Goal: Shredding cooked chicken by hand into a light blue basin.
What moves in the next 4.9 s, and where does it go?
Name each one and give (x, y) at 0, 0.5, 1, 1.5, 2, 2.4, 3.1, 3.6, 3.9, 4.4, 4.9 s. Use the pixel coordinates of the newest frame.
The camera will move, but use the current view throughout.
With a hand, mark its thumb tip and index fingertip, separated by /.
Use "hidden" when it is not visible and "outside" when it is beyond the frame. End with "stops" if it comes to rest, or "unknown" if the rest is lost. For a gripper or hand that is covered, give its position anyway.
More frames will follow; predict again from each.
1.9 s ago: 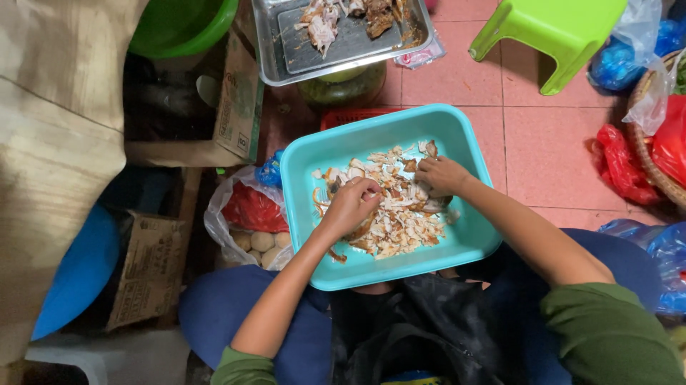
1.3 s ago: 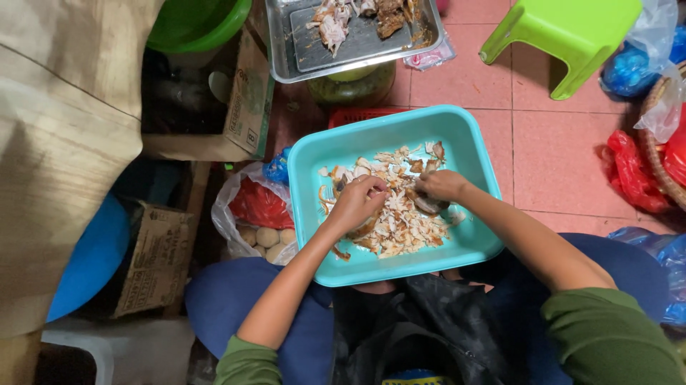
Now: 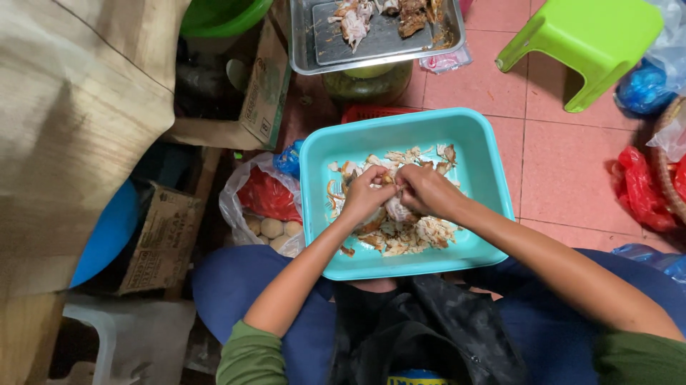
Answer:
bone-in cooked chicken piece with brown skin: (400, 205) (374, 182) (391, 187) (391, 192) (390, 190) (391, 189) (394, 188) (384, 190) (392, 192) stops
left hand: (399, 187)/(390, 175) (363, 176)/(358, 161) (378, 185)/(376, 168) (384, 186)/(385, 172) (373, 182)/(373, 164) (379, 186)/(377, 171) (371, 186)/(370, 169) (370, 183)/(366, 170) (379, 184)/(375, 169) (382, 185)/(379, 171) (387, 184)/(385, 169)
right hand: (402, 196)/(399, 184) (448, 157)/(445, 153) (413, 177)/(409, 164) (403, 197)/(407, 195) (405, 183)/(404, 172) (399, 195)/(402, 174) (428, 170)/(424, 158) (450, 195)/(443, 191) (418, 205)/(419, 173) (406, 203)/(412, 173) (405, 196)/(412, 187)

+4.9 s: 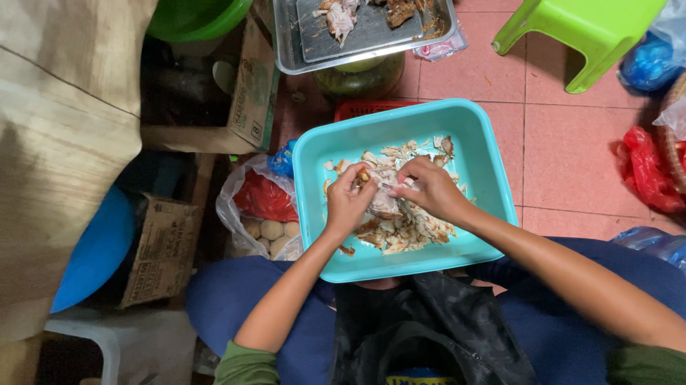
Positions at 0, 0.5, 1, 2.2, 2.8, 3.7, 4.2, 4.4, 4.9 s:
bone-in cooked chicken piece with brown skin: (384, 196) (353, 180) (351, 174) (367, 175) (375, 198) (344, 185) (401, 225) (401, 212) (409, 168)
left hand: (375, 183)/(372, 168) (334, 163)/(328, 152) (334, 162)/(327, 150) (359, 164)/(353, 153) (360, 181)/(359, 165) (328, 167)/(327, 155) (398, 221)/(401, 208) (398, 199)/(396, 185) (394, 186)/(396, 174)
right hand: (393, 194)/(401, 184) (409, 221)/(404, 211) (406, 183)/(418, 180) (394, 228)/(390, 227) (404, 193)/(395, 188) (433, 176)/(424, 183) (425, 184)/(420, 174) (414, 198)/(409, 185) (405, 190)/(403, 179)

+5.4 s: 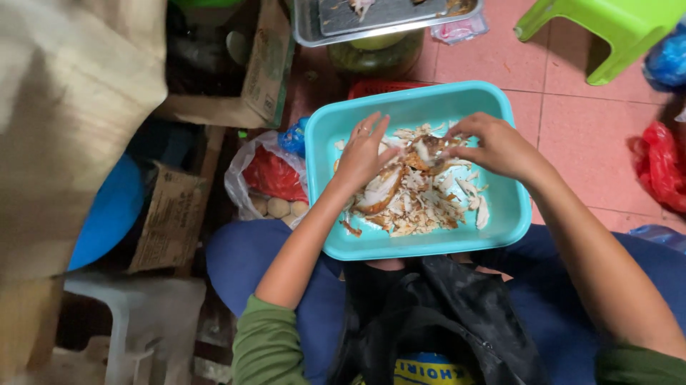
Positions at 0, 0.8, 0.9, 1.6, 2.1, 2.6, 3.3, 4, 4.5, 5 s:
bone-in cooked chicken piece with brown skin: (428, 154) (430, 159) (429, 160) (418, 171) (406, 163) (405, 156) (407, 153) (412, 161) (390, 139) (401, 130)
left hand: (397, 152)/(387, 120) (364, 143)/(361, 125) (363, 143)/(361, 127) (398, 160)/(397, 155) (397, 167)/(396, 163) (393, 165)/(391, 156) (398, 164)/(394, 159) (399, 173)/(395, 170) (378, 147)/(373, 147) (403, 159)/(390, 154)
right hand: (451, 155)/(451, 138) (418, 177)/(424, 158) (419, 179)/(426, 157) (438, 190)/(432, 172) (418, 174)/(419, 172) (423, 169)/(410, 162) (412, 177)/(405, 166) (404, 190)/(406, 187) (429, 179)/(427, 176) (410, 159)/(428, 130)

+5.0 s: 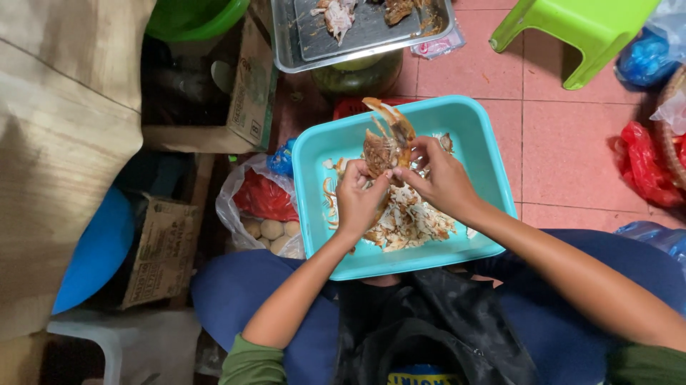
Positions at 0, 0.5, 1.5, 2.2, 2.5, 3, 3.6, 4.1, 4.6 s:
bone-in cooked chicken piece with brown skin: (386, 147) (382, 151) (385, 150) (380, 151) (383, 152) (368, 145) (364, 140) (370, 144) (370, 154)
left hand: (390, 174)/(377, 170) (387, 178)/(372, 176) (384, 175)/(372, 169) (377, 174)/(369, 171) (384, 175)/(375, 169) (363, 166)/(357, 162) (365, 167)/(357, 159) (374, 167)/(365, 163) (380, 172)/(370, 169)
right hand: (397, 174)/(412, 145) (402, 165)/(407, 150) (395, 188)/(395, 175) (387, 187)/(391, 177) (392, 188)/(398, 180) (402, 178)/(396, 175) (397, 179)/(406, 165) (394, 176)/(392, 155) (403, 174)/(392, 157)

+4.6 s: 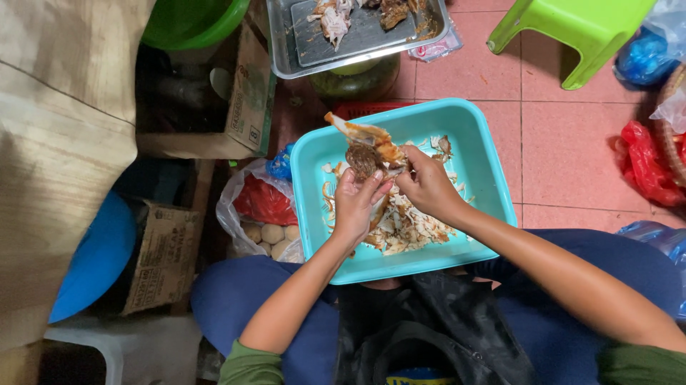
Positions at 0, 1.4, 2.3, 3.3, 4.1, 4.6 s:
bone-in cooked chicken piece with brown skin: (370, 153) (388, 159) (386, 160) (379, 162) (366, 156) (383, 161)
left hand: (380, 171)/(371, 168) (392, 185)/(383, 169) (380, 181)/(377, 178) (374, 180)/(373, 180) (365, 172)/(361, 171) (385, 185)/(379, 180)
right hand: (404, 172)/(392, 155) (409, 175)/(413, 151) (408, 176)/(408, 158) (418, 165)/(413, 154) (415, 173)/(416, 166) (407, 165)/(410, 161)

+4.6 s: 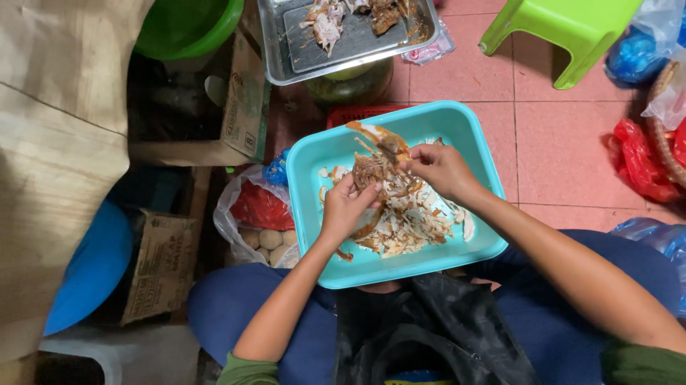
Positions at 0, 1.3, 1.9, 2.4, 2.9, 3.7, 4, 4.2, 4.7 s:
bone-in cooked chicken piece with brown skin: (377, 164) (378, 169) (359, 155) (376, 177) (375, 169) (376, 163) (375, 163) (374, 163) (367, 162)
left hand: (380, 188)/(374, 183) (367, 181)/(369, 180) (355, 173)/(354, 170) (370, 190)/(372, 172) (366, 182)/(364, 169) (372, 181)/(360, 174) stops
right hand: (401, 168)/(404, 163) (396, 184)/(396, 173) (416, 169)/(404, 162) (400, 212)/(398, 201) (393, 206)/(396, 194) (399, 195)/(398, 193) (401, 186)/(397, 192) (393, 196)/(397, 189) (403, 171)/(400, 165)

